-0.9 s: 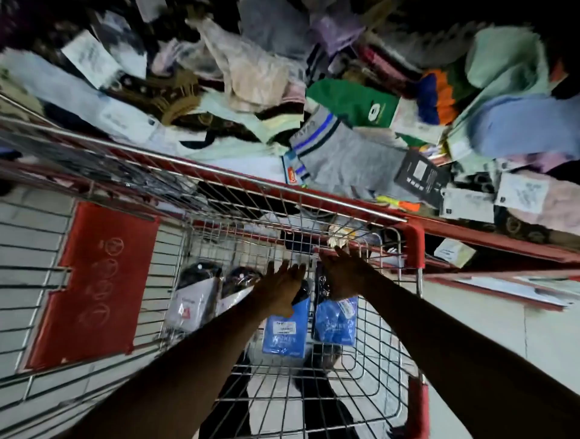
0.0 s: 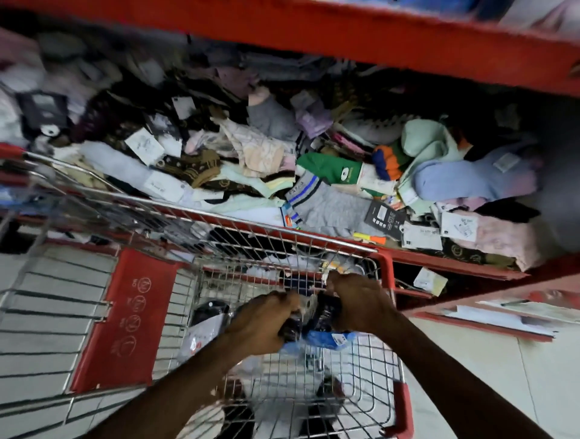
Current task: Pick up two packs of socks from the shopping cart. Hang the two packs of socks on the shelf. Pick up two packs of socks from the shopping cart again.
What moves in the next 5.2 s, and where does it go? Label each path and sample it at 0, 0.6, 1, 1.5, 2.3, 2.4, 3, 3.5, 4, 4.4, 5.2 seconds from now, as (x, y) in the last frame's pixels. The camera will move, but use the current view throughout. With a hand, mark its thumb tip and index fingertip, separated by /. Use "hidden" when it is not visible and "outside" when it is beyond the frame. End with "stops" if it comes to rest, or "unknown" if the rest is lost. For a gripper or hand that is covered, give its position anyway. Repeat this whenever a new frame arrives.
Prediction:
blue and black Jockey sock pack, horizontal sticker: (290, 333) (241, 145) outside outside outside outside outside stops
blue and black Jockey sock pack, slanted sticker: (328, 324) (400, 105) outside outside outside outside outside stops
grey and black Reebok sock pack: (205, 332) (205, 332) (205, 332) (205, 332) (205, 332) (205, 332) (205, 332) (205, 332) (198, 354) (191, 367) (94, 142)
grey and black Reebok sock pack: (245, 360) (245, 360) (245, 360) (245, 360) (245, 360) (245, 360) (245, 360) (245, 360) (244, 362) (235, 372) (203, 111)
left hand: (283, 340)/(293, 305) (259, 129)/(297, 30) outside outside outside outside (259, 183)/(258, 123) (200, 346)/(212, 299) (205, 336)/(211, 322) (198, 359)/(217, 315) (95, 144)/(127, 66)
right hand: (324, 320)/(329, 281) (427, 92)/outside unknown

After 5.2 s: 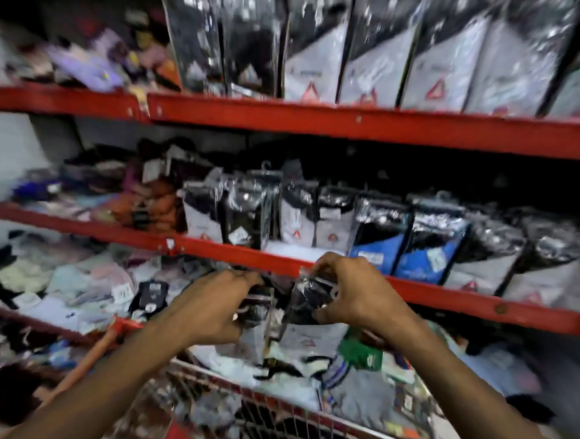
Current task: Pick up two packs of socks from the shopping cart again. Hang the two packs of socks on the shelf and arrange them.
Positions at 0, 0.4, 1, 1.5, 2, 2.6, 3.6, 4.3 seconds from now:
grey and black Reebok sock pack: (249, 326) (261, 239) (283, 209) (287, 217) (291, 218) (281, 217) (292, 216) (292, 216)
grey and black Reebok sock pack: (313, 317) (327, 212) (330, 222) (328, 220) (324, 224) (337, 221) (332, 223) (332, 223)
left hand: (242, 324)/(265, 283) (254, 230)/(281, 199) (275, 197)/(301, 170) (283, 209)/(304, 181) (294, 199)/(308, 178) (271, 202)/(268, 184) (303, 213)/(299, 189) (310, 228)/(306, 196)
right hand: (313, 318)/(313, 272) (326, 204)/(327, 164) (326, 218)/(326, 193) (329, 208)/(333, 173) (329, 205)/(324, 181) (299, 215)/(298, 186) (383, 205)/(402, 186) (382, 226)/(404, 200)

